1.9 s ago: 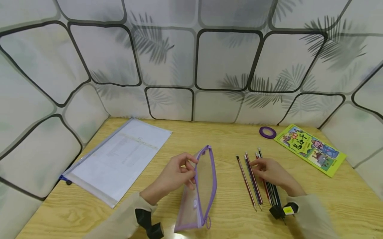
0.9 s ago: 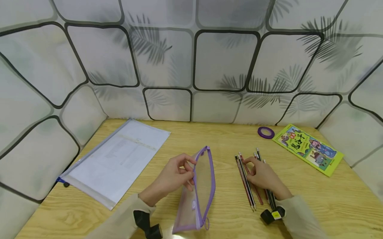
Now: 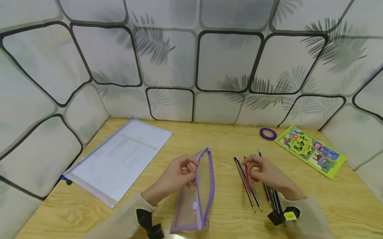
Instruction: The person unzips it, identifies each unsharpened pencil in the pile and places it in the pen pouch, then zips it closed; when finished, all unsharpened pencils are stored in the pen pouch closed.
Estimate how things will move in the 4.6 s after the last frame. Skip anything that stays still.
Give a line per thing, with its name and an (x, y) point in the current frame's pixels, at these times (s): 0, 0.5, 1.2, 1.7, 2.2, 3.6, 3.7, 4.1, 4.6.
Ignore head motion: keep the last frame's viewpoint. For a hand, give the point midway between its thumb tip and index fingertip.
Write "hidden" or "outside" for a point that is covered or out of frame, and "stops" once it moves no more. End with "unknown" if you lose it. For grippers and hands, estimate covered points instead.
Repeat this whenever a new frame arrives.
red unsharpened pencil: (248, 179) (241, 191) (267, 207) (268, 206) (268, 207) (267, 187) (265, 186) (255, 178) (236, 172)
right hand: (245, 169) (241, 171) (258, 181) (267, 199) (266, 203) (263, 187) (262, 185) (251, 177) (233, 170)

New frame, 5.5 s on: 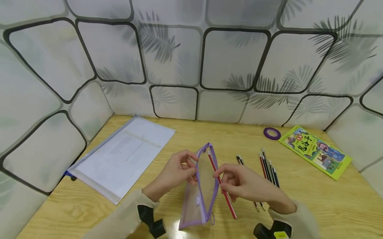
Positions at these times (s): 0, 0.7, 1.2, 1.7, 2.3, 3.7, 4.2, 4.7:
red unsharpened pencil: (221, 184) (208, 184) hidden hidden hidden hidden hidden hidden
right hand: (216, 182) (207, 178) (216, 171) (245, 162) (263, 163) (261, 170) (260, 170) (259, 164)

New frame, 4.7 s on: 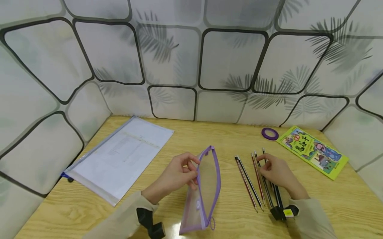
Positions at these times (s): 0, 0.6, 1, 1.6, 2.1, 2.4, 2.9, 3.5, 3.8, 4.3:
black unsharpened pencil: (264, 181) (256, 181) (246, 187) (226, 186) (220, 180) (214, 181) hidden hidden hidden hidden
right hand: (257, 164) (245, 163) (232, 168) (215, 169) (213, 165) (209, 165) (207, 167) (227, 165) (241, 164) (251, 162)

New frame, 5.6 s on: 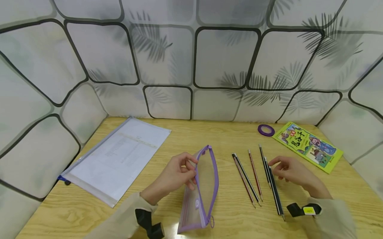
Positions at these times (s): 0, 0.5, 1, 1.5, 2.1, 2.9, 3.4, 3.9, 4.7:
black unsharpened pencil: (272, 187) (272, 187) (272, 184) (271, 183) (272, 182) (272, 181) (272, 183) (275, 183) (257, 182)
black sharpened pencil: (277, 193) (278, 193) (277, 192) (276, 191) (278, 191) (280, 192) (283, 188) stops
right hand: (269, 169) (270, 173) (268, 173) (266, 171) (266, 169) (268, 168) (266, 170) (267, 171) (245, 167)

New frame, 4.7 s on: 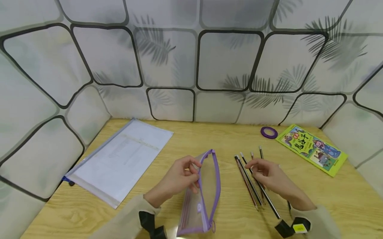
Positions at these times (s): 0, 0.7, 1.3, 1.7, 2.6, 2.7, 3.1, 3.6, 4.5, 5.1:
black unsharpened pencil: (260, 186) (243, 198) (224, 191) (214, 189) (199, 187) (197, 189) (197, 189) hidden hidden hidden
left hand: (200, 172) (201, 172) (200, 173) (201, 173) (200, 172) (200, 172) (199, 170) (197, 167) (201, 170) (200, 185)
right hand: (248, 170) (230, 180) (214, 175) (210, 174) (207, 173) (207, 174) (206, 180) (209, 211) (206, 224) (204, 218)

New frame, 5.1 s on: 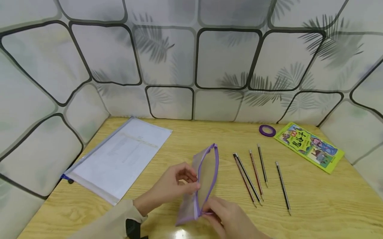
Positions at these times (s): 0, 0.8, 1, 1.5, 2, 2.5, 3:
left hand: (198, 182) (198, 209) (197, 210) (195, 205) (192, 204) (181, 201) unknown
right hand: (202, 214) (201, 212) (201, 212) (201, 206) (208, 196) (225, 180) unknown

